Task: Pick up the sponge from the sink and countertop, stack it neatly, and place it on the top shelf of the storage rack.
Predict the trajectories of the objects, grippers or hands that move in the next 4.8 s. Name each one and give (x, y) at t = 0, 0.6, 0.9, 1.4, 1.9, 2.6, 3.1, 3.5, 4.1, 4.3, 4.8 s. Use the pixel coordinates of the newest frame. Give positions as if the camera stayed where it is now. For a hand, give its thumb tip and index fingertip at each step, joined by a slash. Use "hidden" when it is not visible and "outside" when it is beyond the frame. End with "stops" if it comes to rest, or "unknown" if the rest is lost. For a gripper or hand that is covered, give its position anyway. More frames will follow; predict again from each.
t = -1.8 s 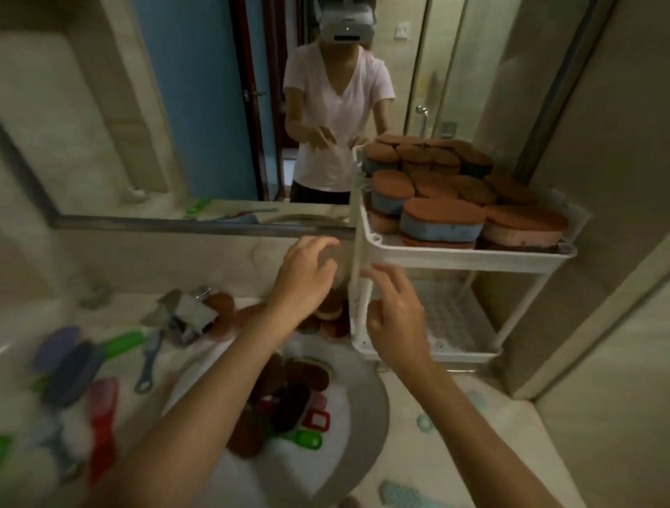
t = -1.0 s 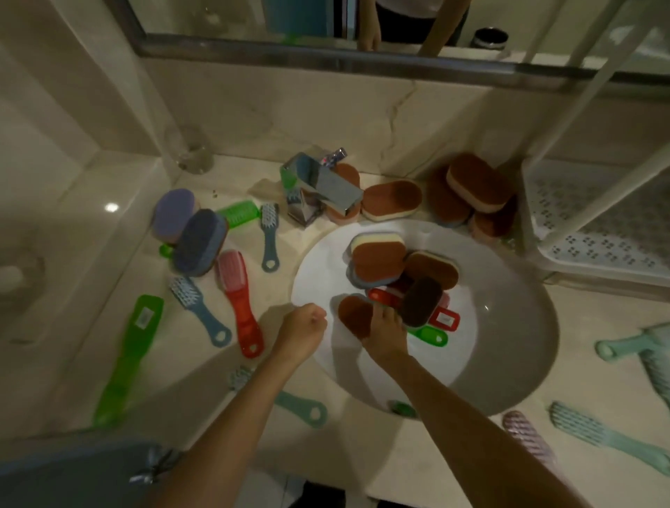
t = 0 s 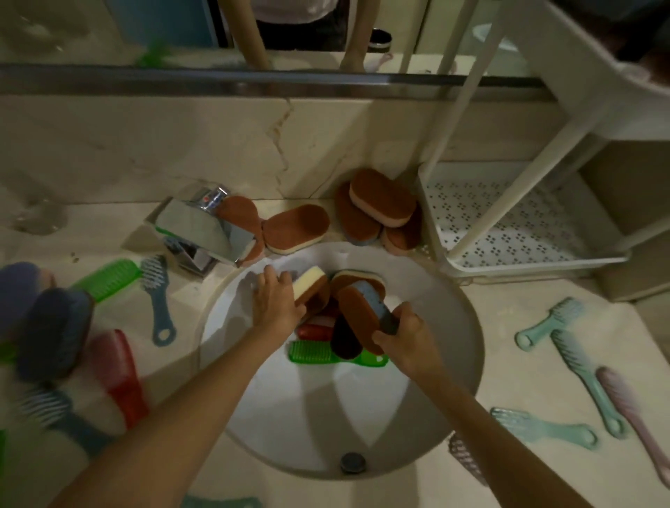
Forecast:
blue sponge with brown top: (365, 312) (630, 155) outside outside outside outside outside outside outside stops
yellow sponge with brown top: (309, 290) (421, 150) outside outside outside outside outside outside outside stops
left hand: (300, 303)/(286, 275) (483, 159)/(419, 100) outside outside outside outside outside outside outside (332, 191)/(329, 200) (303, 235)/(302, 197)
right hand: (375, 332)/(392, 320) (637, 210)/outside outside outside outside outside outside outside outside (388, 202)/(379, 187) (372, 209)/(385, 184)

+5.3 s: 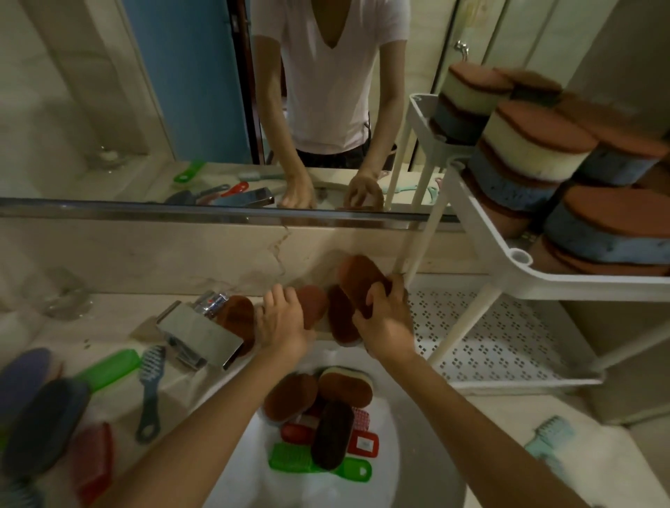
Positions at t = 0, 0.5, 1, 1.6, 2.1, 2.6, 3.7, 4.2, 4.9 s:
yellow sponge with brown top: (304, 306) (334, 182) (634, 43) (590, 84) (640, 72) outside outside outside outside
pink sponge with brown top: (362, 283) (455, 161) outside outside outside stops
left hand: (312, 322)/(291, 291) (386, 202)/(297, 157) outside outside/(558, 69) (668, 36)/(601, 52) outside (660, 136)/(645, 120) (562, 99)/(564, 108) (288, 443)/(295, 440)
right hand: (359, 310)/(371, 299) (428, 234)/(471, 208) outside (657, 124)/(632, 118) outside outside outside (635, 164)/(592, 151) (334, 440)/(362, 430)

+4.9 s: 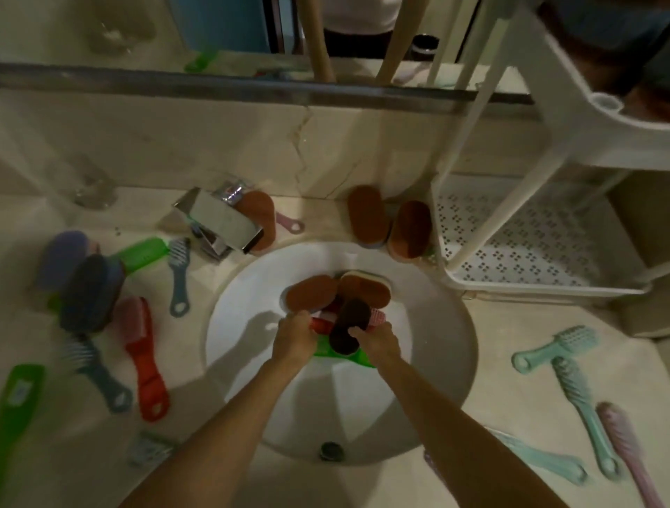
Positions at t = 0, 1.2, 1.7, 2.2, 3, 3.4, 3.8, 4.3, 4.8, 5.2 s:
blue sponge with brown top: (311, 293) (311, 295) (360, 214) outside outside outside outside outside outside outside
blue sponge with brown and dark faces: (350, 325) (368, 313) (466, 249) hidden outside outside outside outside outside outside
left hand: (307, 328)/(314, 327) (308, 307)/(294, 285) (357, 216)/(316, 168) unknown
right hand: (351, 330)/(377, 325) (357, 335)/(381, 324) (446, 287)/(479, 262) unknown

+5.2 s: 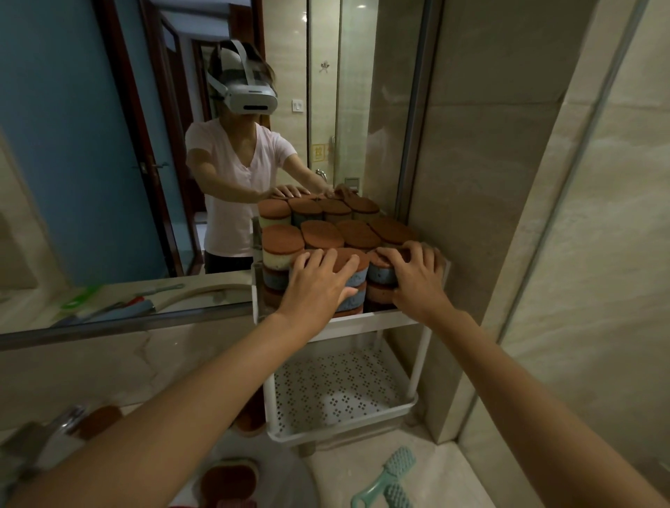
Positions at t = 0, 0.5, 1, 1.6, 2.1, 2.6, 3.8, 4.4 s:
blue sponge with brown top: (345, 268) (331, 266) stops
blue sponge with brown and dark faces: (388, 266) (402, 264) stops
blue sponge with brown top: (223, 408) (223, 408) (223, 408) (217, 396) (154, 390) (129, 237) (280, 222) (280, 221)
pink sponge with brown top: (250, 414) (250, 414) (250, 414) (245, 402) (204, 397) (212, 248) (319, 215) (319, 214)
left hand: (342, 309)/(340, 272) (260, 259)/(264, 238) (178, 447)/(182, 452) (218, 411)/(211, 422) (167, 416)/(148, 410) (158, 263)/(140, 258) (273, 215)/(273, 229) (280, 209)/(266, 205)
right hand: (382, 284)/(382, 243) (316, 310)/(299, 285) (222, 469)/(231, 470) (238, 427)/(239, 427) (198, 428)/(216, 409) (199, 281)/(212, 279) (331, 213)/(332, 220) (313, 203)/(320, 189)

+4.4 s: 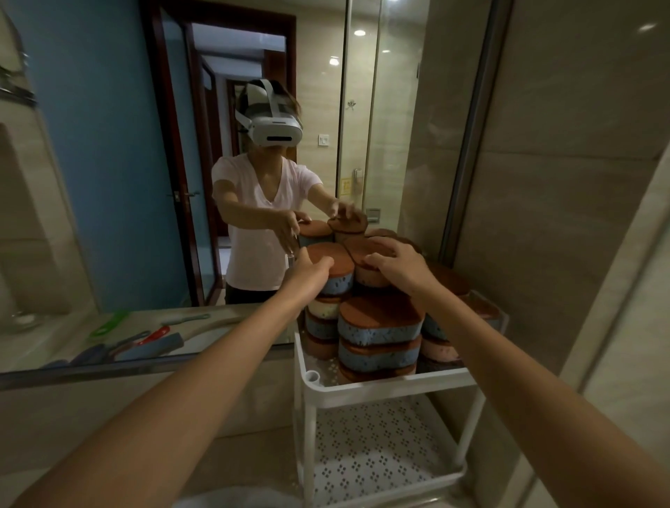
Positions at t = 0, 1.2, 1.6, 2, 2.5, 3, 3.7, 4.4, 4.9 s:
pink sponge with purple and brown faces: outside outside outside outside outside outside outside (145, 311) (331, 235)
blue sponge with brown and dark faces: outside outside outside outside outside outside outside (208, 311) (426, 258)
left hand: (329, 253)/(311, 246) (325, 244)/(314, 238) (142, 386)/(168, 384) outside outside outside outside (143, 285)/(119, 302) (350, 201)/(319, 224)
right hand: (365, 249)/(369, 234) (355, 252)/(352, 238) (177, 395)/(158, 379) outside outside outside outside (174, 263)/(214, 277) (407, 220)/(416, 234)

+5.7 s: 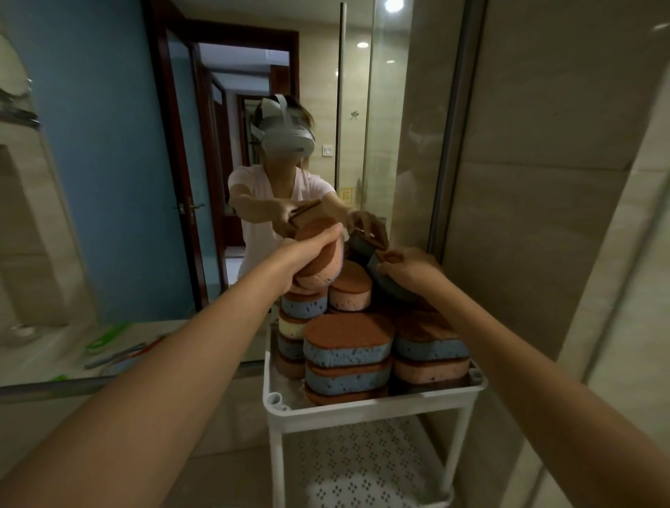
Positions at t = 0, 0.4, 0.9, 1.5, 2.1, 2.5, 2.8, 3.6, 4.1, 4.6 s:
pink sponge with purple and brown faces: (318, 253) (317, 258) (361, 237) (422, 273) (431, 270) (431, 270) hidden hidden hidden hidden
blue sponge with brown and dark faces: (394, 274) (385, 271) (389, 288) (389, 288) (389, 288) (389, 288) hidden hidden hidden hidden
pink sponge with brown top: outside outside outside outside outside outside outside outside (104, 499) (123, 487)
left hand: (343, 222)/(316, 246) (331, 237)/(313, 250) (367, 229)/(350, 230) (390, 282)/(384, 267) (372, 256)/(371, 260) (181, 403)/(198, 401) outside outside outside outside
right hand: (377, 259)/(379, 257) (367, 266)/(358, 280) (374, 257)/(377, 231) (414, 276)/(415, 255) (406, 275)/(393, 265) (202, 470)/(186, 458) outside outside outside outside

